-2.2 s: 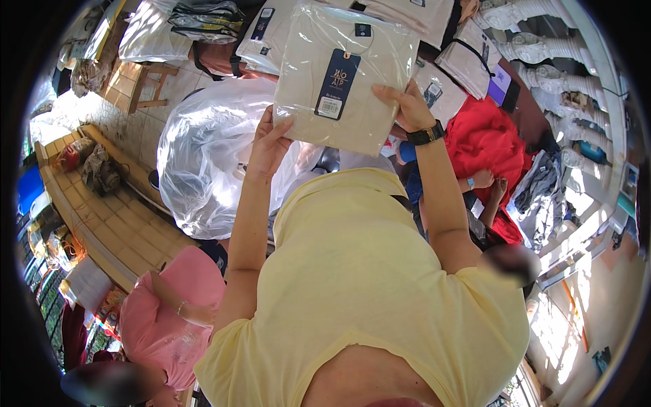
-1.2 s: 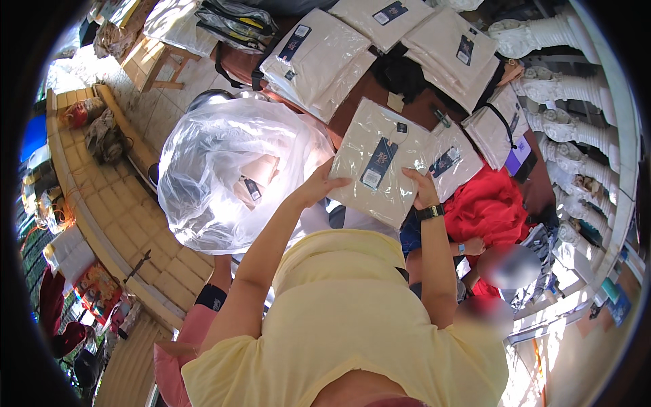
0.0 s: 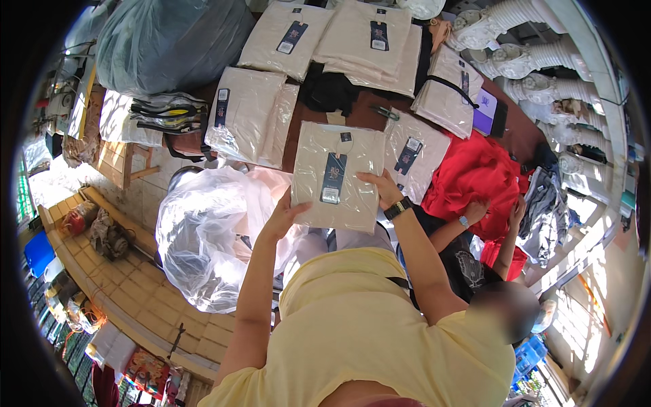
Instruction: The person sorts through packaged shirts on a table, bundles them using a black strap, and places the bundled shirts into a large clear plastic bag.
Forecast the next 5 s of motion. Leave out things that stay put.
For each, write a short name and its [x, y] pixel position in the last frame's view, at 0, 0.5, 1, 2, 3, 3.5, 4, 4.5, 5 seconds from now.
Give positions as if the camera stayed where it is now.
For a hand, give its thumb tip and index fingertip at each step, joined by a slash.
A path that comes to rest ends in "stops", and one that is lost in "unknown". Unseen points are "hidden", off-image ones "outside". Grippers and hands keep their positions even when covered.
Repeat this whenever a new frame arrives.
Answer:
packaged cream shirt: [338, 177] [337, 175] [331, 175] [333, 187] [323, 132] [331, 132] stops
packaged cream shirt: hidden hidden hidden hidden hidden [258, 234] [262, 224] [262, 255] [281, 228]
left hand: [310, 205]/[303, 183] [309, 203]/[303, 181] [306, 201]/[302, 181] [309, 210]/[302, 189] [284, 193]/[261, 172] [301, 270]/[300, 257] [317, 280]/[312, 271] [227, 272]/[236, 258] [212, 247]/[227, 228]
right hand: [360, 176]/[359, 166] [359, 174]/[357, 165] [354, 176]/[353, 164] [353, 194]/[356, 176] [348, 150]/[370, 136] [252, 229]/[254, 225] [250, 213]/[253, 211] [292, 268]/[281, 248] [336, 250]/[327, 222]

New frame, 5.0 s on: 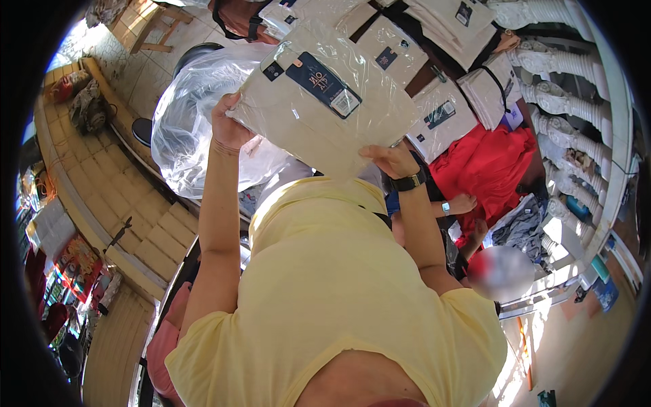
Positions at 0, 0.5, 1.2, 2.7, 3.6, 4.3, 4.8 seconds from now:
packaged cream shirt: [323, 102] [344, 115] [392, 66] [364, 62] hidden hidden hidden
packaged cream shirt: hidden hidden hidden [242, 133] [388, 64] [405, 38] [405, 38]
left hand: [231, 96]/[260, 82] [273, 106]/[290, 90] [373, 55]/[370, 40] [264, 173]/[246, 168] [359, 75]/[360, 71] [280, 167]/[270, 144] [303, 188]/[313, 171]
right hand: [365, 152]/[366, 122] [375, 154]/[377, 128] [418, 114]/[419, 104] [253, 132]/[257, 131] [430, 85]/[440, 74] [245, 107]/[238, 106] [280, 102]/[280, 101]

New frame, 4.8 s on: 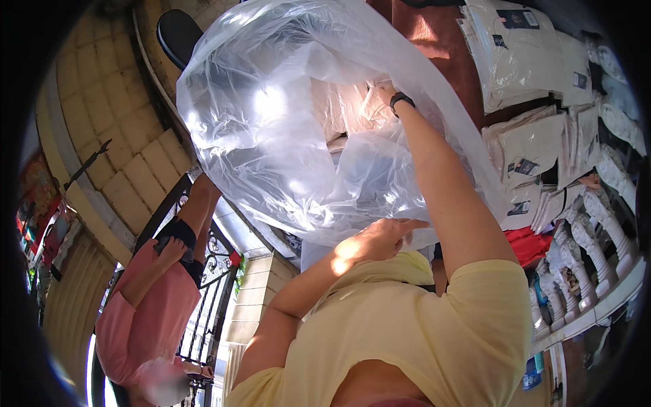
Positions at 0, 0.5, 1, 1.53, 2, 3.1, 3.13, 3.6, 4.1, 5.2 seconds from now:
packaged cream shirt: [351, 107] [360, 114] [393, 166] [523, 208] [524, 207] [493, 206] [493, 205] [496, 204] [516, 188] [499, 26]
left hand: [401, 244]/[420, 230] [361, 188]/[362, 166] [339, 124]/[330, 78] [470, 240]/[471, 198] [473, 230]/[464, 205] [487, 228]/[475, 206] [486, 226]/[475, 205] [499, 223]/[488, 202] [507, 202]/[502, 171] [532, 122]/[551, 103]
right hand: [373, 85]/[371, 84] [349, 98]/[351, 104] [435, 261]/[425, 233] [562, 233]/[561, 214] [562, 226]/[561, 207] [525, 200]/[518, 187] [526, 199]/[518, 187] [513, 208]/[507, 188] [533, 212]/[534, 195] [529, 65]/[533, 76]

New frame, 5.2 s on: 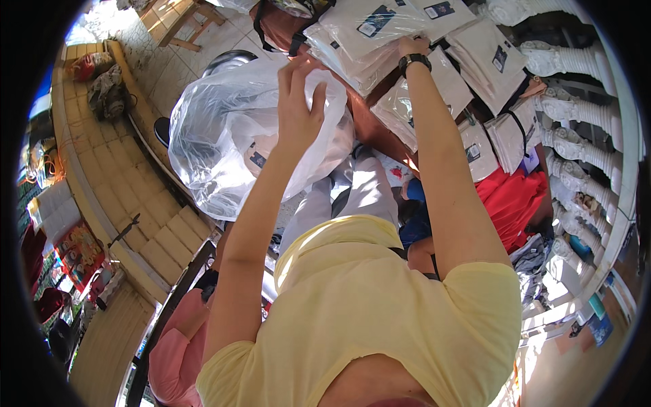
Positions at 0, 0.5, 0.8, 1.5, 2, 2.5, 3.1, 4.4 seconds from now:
packaged cream shirt: [371, 25] [368, 24] [382, 20] [455, 89] [442, 107] [401, 36] [379, 34] [379, 34]
packaged cream shirt: hidden [330, 50] [348, 47] [334, 38] [383, 40] hidden hidden hidden
packaged cream shirt: [259, 155] [259, 155] [259, 155] [259, 155] [259, 155] [259, 155] [259, 155] [275, 151]
left hand: [324, 82]/[318, 63] [335, 50]/[330, 53] [367, 53]/[360, 45] [308, 30]/[311, 14] [382, 21]/outside [320, 21]/[314, 28] [307, 192]/[315, 164] [279, 179]/[252, 170]
right hand: [406, 38]/[420, 44] [388, 32]/[412, 45] [402, 29]/[421, 39] [489, 98]/[487, 97] [463, 114]/[467, 112] [434, 36]/[439, 33] [284, 113]/[279, 112] [268, 138]/[268, 131]

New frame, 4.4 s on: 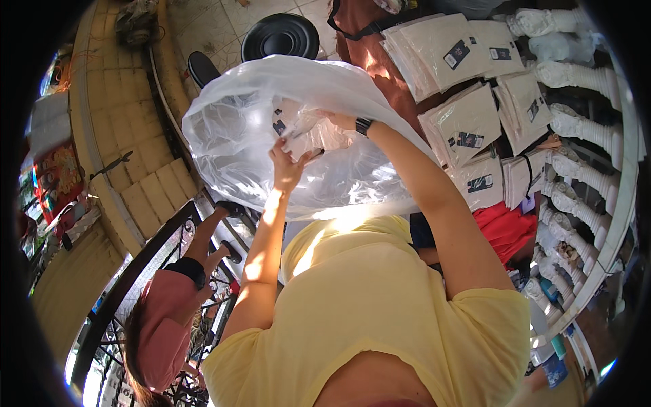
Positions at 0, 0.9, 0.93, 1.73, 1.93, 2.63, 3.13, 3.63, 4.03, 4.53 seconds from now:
packaged cream shirt: [305, 127] [392, 126] [390, 127] [456, 46] [431, 46] [425, 51] hidden hidden hidden hidden
stack of packaged cream shirts: [432, 59] [432, 59] [432, 59] [432, 59] [432, 59] [445, 58] [450, 63] [448, 63] [450, 57] [442, 63]
left hand: [309, 155]/[281, 139] [354, 119]/[359, 117] [354, 120]/[359, 119] [433, 29]/[426, 12] [417, 33]/[402, 19] [420, 34]/[403, 40] [416, 42]/[408, 46] [389, 69]/[395, 60] [399, 68]/[404, 58] [422, 48]/[410, 44]
right hand: [318, 109]/[321, 103] [454, 124]/[452, 105] [449, 128]/[448, 108] [477, 59]/[486, 56] [447, 63]/[465, 72] [439, 64]/[441, 83] [436, 75]/[437, 67] [452, 91]/[466, 72] [448, 84]/[451, 68] [450, 61]/[448, 66]

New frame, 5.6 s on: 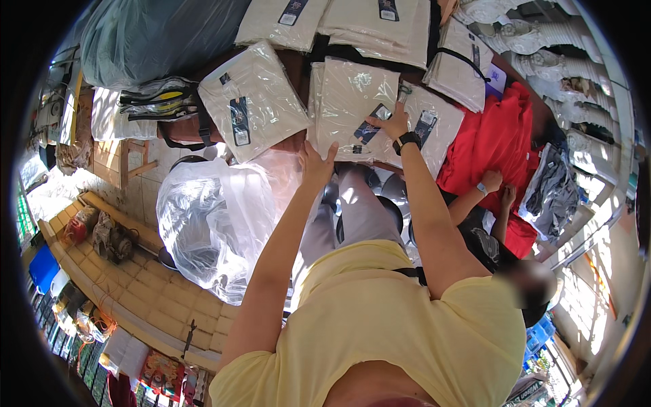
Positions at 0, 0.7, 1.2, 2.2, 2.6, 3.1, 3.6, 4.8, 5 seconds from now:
packaged cream shirt: [356, 110] [360, 137] [408, 18] [399, 9] stops
stack of packaged cream shirts: [253, 101] [253, 101] [253, 101] [256, 104] [268, 98] [265, 102] [320, 136] [325, 131] [325, 131]
black fabric strap: hidden [333, 62] [333, 62] [333, 62] [333, 62] [333, 62] [333, 62] [366, 41] [371, 49]
left hand: [335, 146]/[304, 140] [350, 163]/[348, 151] [416, 47]/[393, 37] [237, 114]/[238, 115] [269, 144]/[257, 131] [267, 126]/[258, 119] [319, 158]/[312, 152] [319, 150]/[314, 145] [318, 150]/[315, 145]
right hand: [366, 120]/[391, 103] [373, 130]/[381, 118] [424, 12]/outside [268, 105]/[288, 82] [303, 110]/[296, 80] [284, 94]/[280, 79] [321, 130]/[325, 99] outside [443, 21]/[438, 10]

